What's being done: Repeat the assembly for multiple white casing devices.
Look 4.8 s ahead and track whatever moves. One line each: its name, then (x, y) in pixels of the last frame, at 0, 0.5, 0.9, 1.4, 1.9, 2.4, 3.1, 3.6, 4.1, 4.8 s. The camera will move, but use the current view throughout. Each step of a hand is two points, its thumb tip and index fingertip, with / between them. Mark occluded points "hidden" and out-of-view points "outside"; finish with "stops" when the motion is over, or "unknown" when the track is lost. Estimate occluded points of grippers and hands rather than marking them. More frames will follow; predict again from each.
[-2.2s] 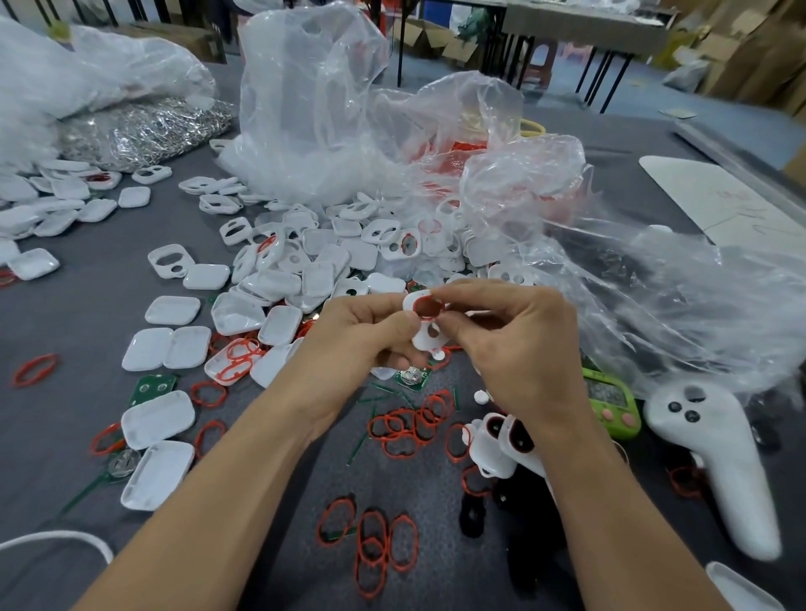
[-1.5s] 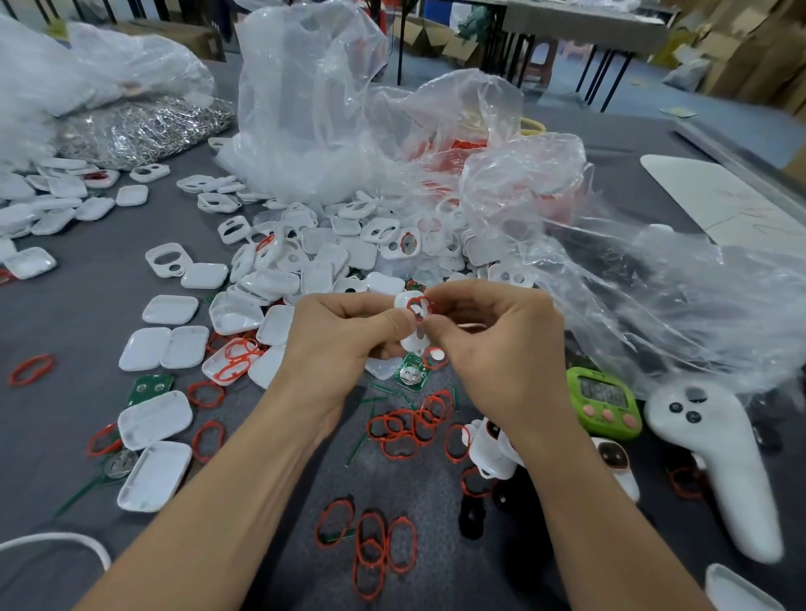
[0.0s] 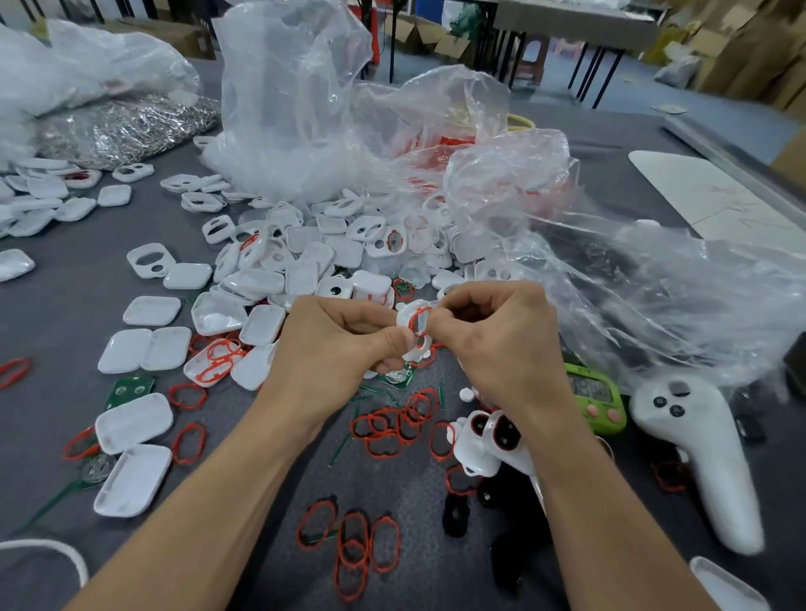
white casing front shell: (416, 330) (415, 332) (413, 340) (403, 336) (406, 357) (418, 352) (413, 333) (399, 310) (407, 327) (369, 318)
red oval ring: (419, 320) (419, 325) (414, 331) (404, 315) (407, 335) (418, 336) (415, 320) (411, 315) (407, 311) (372, 307)
left hand: (411, 337)/(411, 331) (410, 344)/(414, 338) (407, 349)/(408, 344) (390, 327)/(408, 334) (401, 349)/(417, 354) (414, 355)/(424, 346) (410, 316)/(422, 305) (419, 334)/(420, 295) (398, 318)/(410, 298) (380, 322)/(385, 318)
right hand: (428, 312)/(430, 315) (424, 318)/(428, 324) (423, 323)/(425, 336) (402, 325)/(413, 305) (395, 364)/(412, 327) (418, 357)/(413, 334) (417, 315)/(408, 303) (393, 311)/(377, 296) (437, 264)/(446, 320) (520, 371)/(499, 366)

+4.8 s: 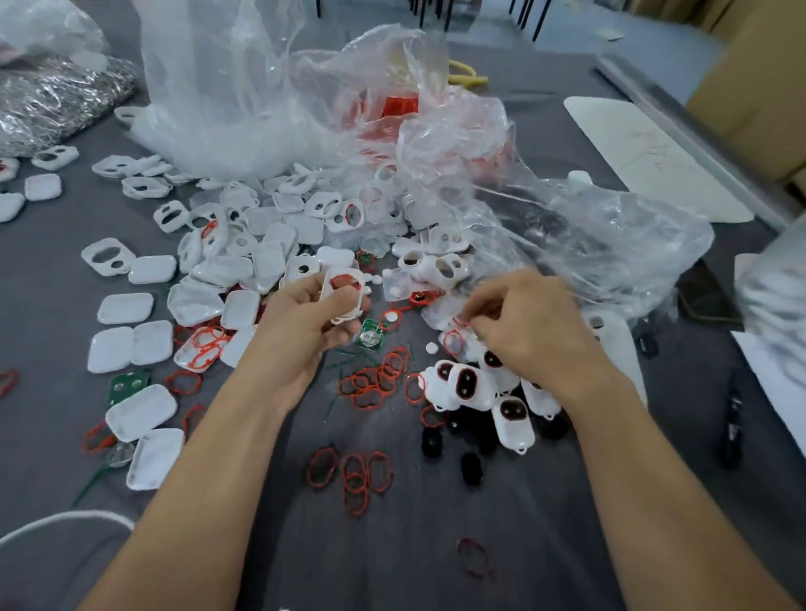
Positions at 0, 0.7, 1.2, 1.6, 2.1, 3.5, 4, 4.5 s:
white casing front shell: (343, 294) (354, 315) (385, 367) (391, 373) (378, 375) (399, 376) (406, 352) (431, 361)
red oval ring: (344, 283) (353, 307) hidden hidden hidden hidden hidden (439, 357)
black oval lens: (432, 442) (429, 423) (380, 355) (386, 358) (376, 368) (397, 362) (412, 346) (439, 357)
left hand: (352, 296)/(357, 292) (362, 324)/(364, 313) (391, 380)/(399, 349) (388, 379)/(393, 354) (384, 386)/(382, 369) (392, 368)/(399, 362) (415, 356)/(424, 338) (451, 375)/(432, 306)
right hand: (475, 324)/(458, 323) (409, 434)/(415, 426) (389, 352)/(391, 341) (399, 338)/(394, 344) (385, 348)/(390, 366) (414, 354)/(410, 350) (418, 342)/(406, 332) (422, 365)/(419, 343)

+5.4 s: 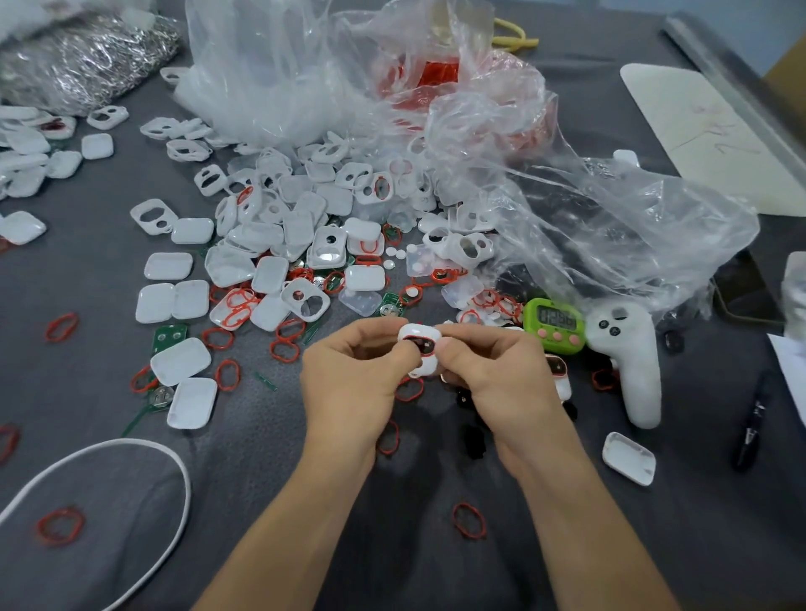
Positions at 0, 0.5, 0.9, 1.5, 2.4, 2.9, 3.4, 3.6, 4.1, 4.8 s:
white casing front shell: (419, 349) (353, 323) (324, 339) (380, 360) (396, 355) (407, 369) (417, 370) (411, 366) (377, 333) (369, 354)
red oval ring: (421, 344) (349, 321) (359, 334) (376, 356) (388, 354) hidden hidden hidden hidden hidden
black oval lens: (421, 344) (404, 344) stops
black oval lens: (465, 398) (465, 398) (466, 393) (463, 353) (431, 362) (401, 375) (418, 365) (410, 359) (389, 353) (365, 347)
left hand: (416, 348)/(413, 320) (352, 327)/(358, 306) (330, 324)/(359, 304) (403, 378)/(393, 327) (416, 358)/(412, 348) (432, 396)/(445, 336) (411, 373)/(416, 355) (405, 364)/(413, 351) (386, 337)/(385, 334) (371, 343)/(384, 333)
right hand: (435, 343)/(426, 336) (477, 403)/(465, 390) (477, 404)/(474, 385) (467, 361)/(454, 356) (439, 364)/(433, 358) (423, 364)/(421, 382) (423, 357)/(420, 359) (416, 351)/(414, 364) (403, 320)/(385, 337) (387, 353)/(360, 345)

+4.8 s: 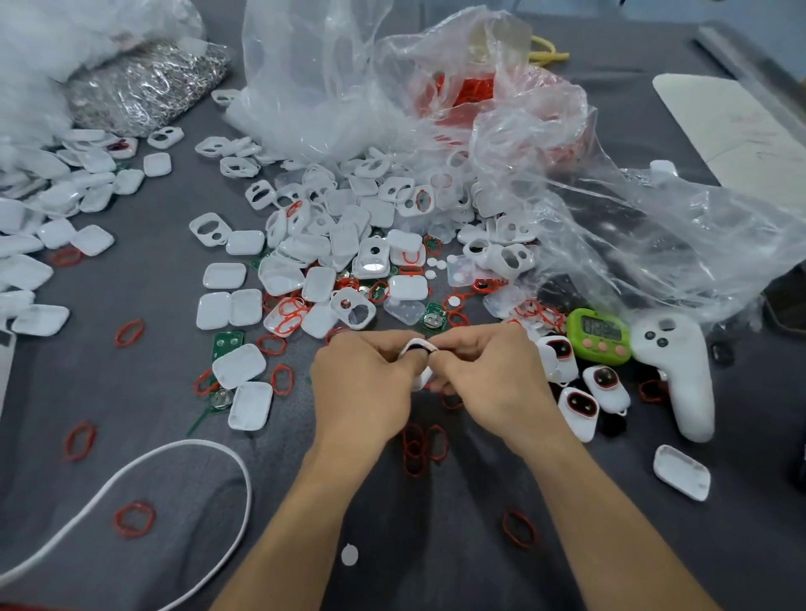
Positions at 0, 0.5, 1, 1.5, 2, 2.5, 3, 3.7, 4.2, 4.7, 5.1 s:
white casing front shell: (419, 360) (401, 351) (383, 317) (413, 316) (418, 318) (421, 317) (427, 318) (434, 322) (433, 323) (432, 323) (432, 330)
black oval lens: (418, 353) (400, 339) (381, 307) (410, 306) (415, 307) (419, 307) (423, 308) (432, 312) (432, 314) (430, 312) (431, 319)
small white round button: hidden hidden hidden hidden hidden hidden (477, 280) (437, 332) (438, 334) (434, 333) (434, 340)
left hand: (421, 349)/(435, 339) (392, 341)/(412, 323) (372, 304)/(402, 292) (399, 306)/(427, 292) (405, 306)/(433, 291) (411, 305)/(437, 290) (424, 310)/(439, 288) (425, 318)/(448, 294) (424, 315)/(446, 296) (421, 317)/(443, 296) (426, 323)/(449, 305)
right hand: (436, 359)/(412, 351) (412, 327)/(397, 329) (533, 311)/(514, 306) (515, 313)/(510, 318) (477, 296)/(491, 281) (491, 280)/(488, 278) (469, 284)/(477, 283) (437, 329)/(436, 337) (445, 321)/(438, 328) (434, 325)/(439, 330) (433, 339)/(460, 328)

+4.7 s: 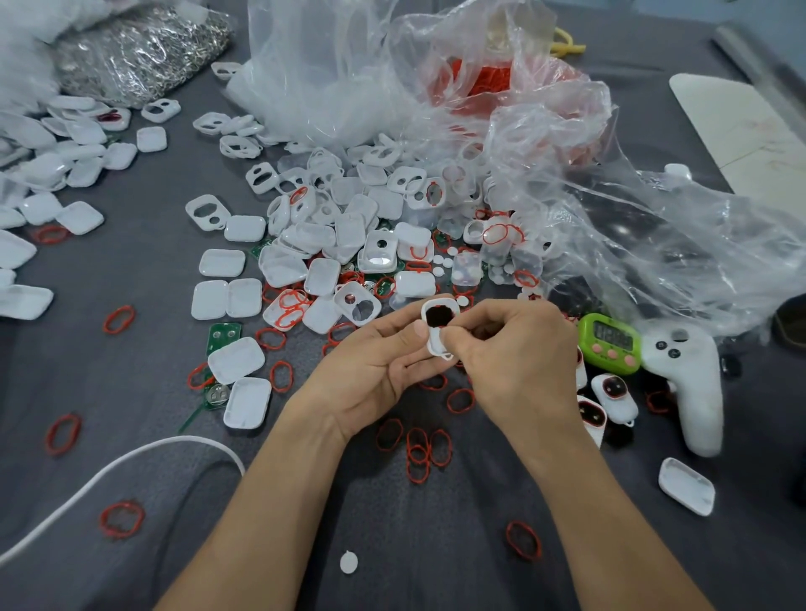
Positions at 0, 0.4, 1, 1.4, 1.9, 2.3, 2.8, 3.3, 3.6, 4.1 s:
white casing front shell: (441, 326) (441, 334) (446, 350) (450, 348) (444, 338) (442, 336) (442, 335) (430, 321) (399, 307) (393, 297)
black oval lens: (440, 315) (440, 323) (445, 338) (450, 337) (442, 326) (441, 325) (439, 324) (427, 311) (396, 296) (389, 288)
small white round button: (442, 336) (443, 345) (446, 362) (448, 360) hidden hidden hidden (433, 332) (402, 318) (397, 309)
white casing back cover: (416, 283) (416, 283) (416, 283) (416, 283) (416, 283) (416, 283) (416, 283) (416, 283) (411, 277) (446, 272)
left hand: (430, 320)/(453, 298) (438, 329)/(460, 308) (444, 338)/(469, 324) (446, 338)/(471, 322) (439, 326)/(463, 312) (437, 328)/(462, 310) (434, 323)/(459, 305) (425, 315)/(448, 298) (389, 297)/(421, 289) (384, 290)/(414, 280)
right hand: (442, 328)/(448, 334) (441, 343)/(470, 333) (470, 343)/(460, 324) (449, 355)/(440, 335) (437, 339)/(423, 324) (437, 340)/(421, 328) (439, 338)/(427, 314) (470, 289)/(460, 284) (420, 275)/(407, 266) (448, 262)/(433, 263)

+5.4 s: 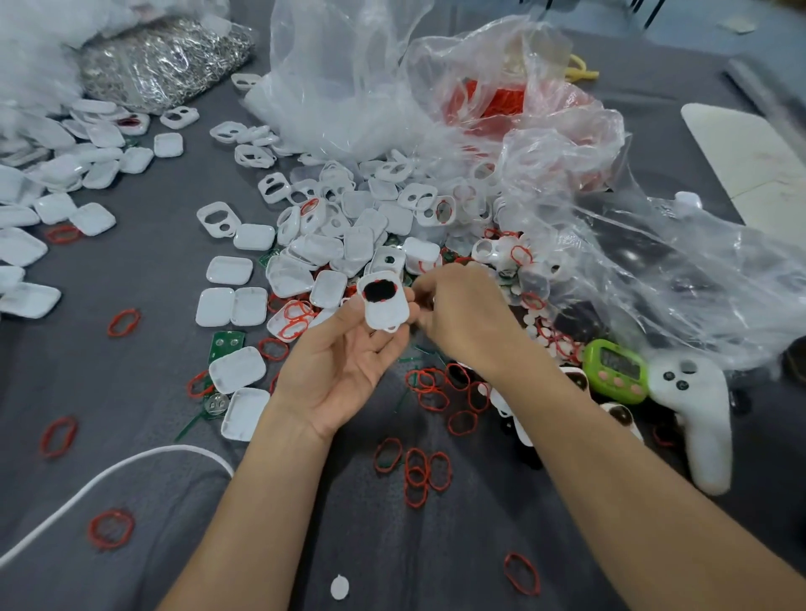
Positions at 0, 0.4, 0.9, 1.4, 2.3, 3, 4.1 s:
white casing front shell: (384, 301) (399, 309) (412, 327) (415, 322) stops
black oval lens: (379, 291) (396, 298) (410, 315) (416, 308) stops
small white round button: (388, 312) (402, 321) hidden hidden hidden hidden hidden
translucent plastic insert: hidden (455, 275) (413, 326) (418, 322) stops
left hand: (373, 297)/(395, 284) (391, 301)/(412, 293) (410, 315)/(437, 306) (417, 317)/(432, 301) (417, 320)/(433, 300) (414, 315)/(436, 300) (407, 314)/(434, 299)
right hand: (412, 316)/(408, 314) (470, 278)/(470, 273) (439, 328)/(428, 318) (416, 313)/(443, 332) (422, 336)/(423, 338) (421, 344)/(423, 350) (434, 356)/(416, 302)

